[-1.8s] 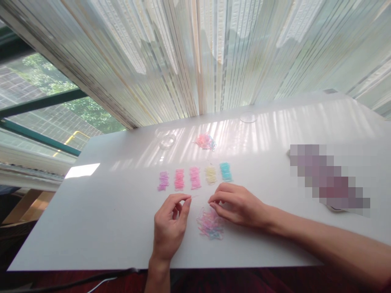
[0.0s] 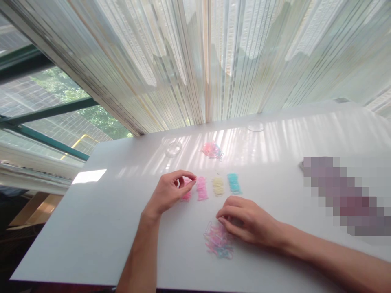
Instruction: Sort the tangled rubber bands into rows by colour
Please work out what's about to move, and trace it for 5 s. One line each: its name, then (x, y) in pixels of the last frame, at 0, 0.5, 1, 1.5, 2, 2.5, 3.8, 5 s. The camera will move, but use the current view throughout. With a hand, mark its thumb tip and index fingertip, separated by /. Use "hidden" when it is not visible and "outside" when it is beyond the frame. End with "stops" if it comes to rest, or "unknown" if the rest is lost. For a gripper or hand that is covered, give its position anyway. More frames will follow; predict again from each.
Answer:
light pink rubber band: (197, 180) (201, 193) (200, 190) (200, 193) (202, 193) hidden hidden hidden
left hand: (194, 182)/(195, 182) (196, 193)/(199, 195) (195, 189)/(195, 192) (196, 197)/(194, 198) (198, 197)/(195, 196) (200, 230)/(206, 223) (211, 241)/(215, 242) (208, 230)/(213, 230)
right hand: (224, 218)/(220, 224) (224, 219)/(219, 223) (223, 219)/(219, 223) (222, 220)/(219, 223) (222, 220)/(219, 224) (225, 218)/(218, 221) (223, 241)/(220, 235) (221, 230)/(218, 225)

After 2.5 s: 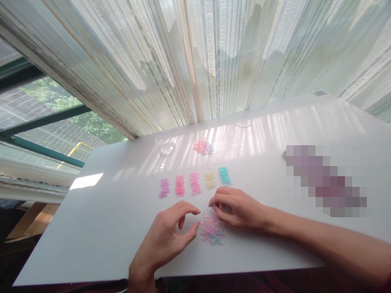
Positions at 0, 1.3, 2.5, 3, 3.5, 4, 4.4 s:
left hand: (194, 219)/(199, 213) (204, 228)/(207, 229) (201, 220)/(205, 218) stops
right hand: (216, 207)/(210, 210) (214, 227)/(211, 222) (211, 217)/(209, 213) (212, 212)/(211, 214) (212, 213)/(212, 216) stops

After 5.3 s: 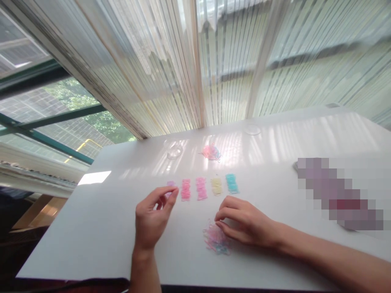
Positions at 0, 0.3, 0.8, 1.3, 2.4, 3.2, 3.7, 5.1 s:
purple rubber band: (179, 189) (168, 182) (168, 189) (170, 190) hidden hidden hidden hidden
bright pink rubber band: hidden hidden hidden hidden (214, 219) (184, 195) (186, 197) hidden
left hand: (176, 191)/(177, 191) (167, 182)/(164, 184) (165, 190)/(164, 192) (167, 191)/(166, 192) (208, 221)/(212, 222) (178, 196)/(181, 196) (188, 220)/(194, 213) (208, 223)/(211, 220)

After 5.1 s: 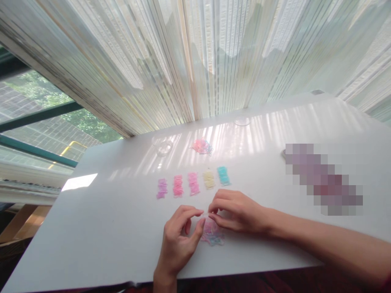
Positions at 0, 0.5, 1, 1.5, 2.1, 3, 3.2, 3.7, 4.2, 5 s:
pale yellow rubber band: hidden (207, 217) (206, 215) (207, 215) (207, 212) (210, 188) stops
left hand: (201, 219)/(204, 216) (202, 223)/(205, 217) (201, 221)/(204, 218) (199, 220)/(203, 218) (199, 219)/(201, 217) (200, 215)/(204, 211) (200, 199)/(204, 194) (207, 188)/(209, 188) (200, 197)/(204, 197) (194, 223)/(198, 228)
right hand: (211, 214)/(212, 218) (211, 215)/(212, 218) (212, 214)/(211, 219) (213, 213)/(213, 218) (214, 209)/(213, 214) (215, 187)/(214, 190) (218, 185)/(216, 189) (224, 181)/(222, 186) (221, 186)/(220, 190) (214, 227)/(210, 226)

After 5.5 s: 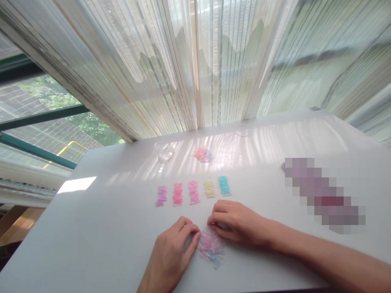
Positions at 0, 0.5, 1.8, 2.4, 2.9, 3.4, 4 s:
left hand: (194, 233)/(198, 238) (195, 231)/(198, 236) (200, 230)/(203, 231) stops

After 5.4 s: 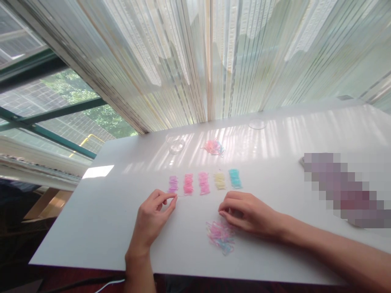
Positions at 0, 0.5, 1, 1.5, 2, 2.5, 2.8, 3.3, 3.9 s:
left hand: (173, 198)/(176, 197) (168, 197)/(169, 195) (166, 196)/(167, 194) (170, 196)/(165, 195) (171, 196)/(166, 193) (169, 198)/(168, 197) (169, 197)/(169, 200) (172, 195)/(166, 189) (171, 194)/(168, 188)

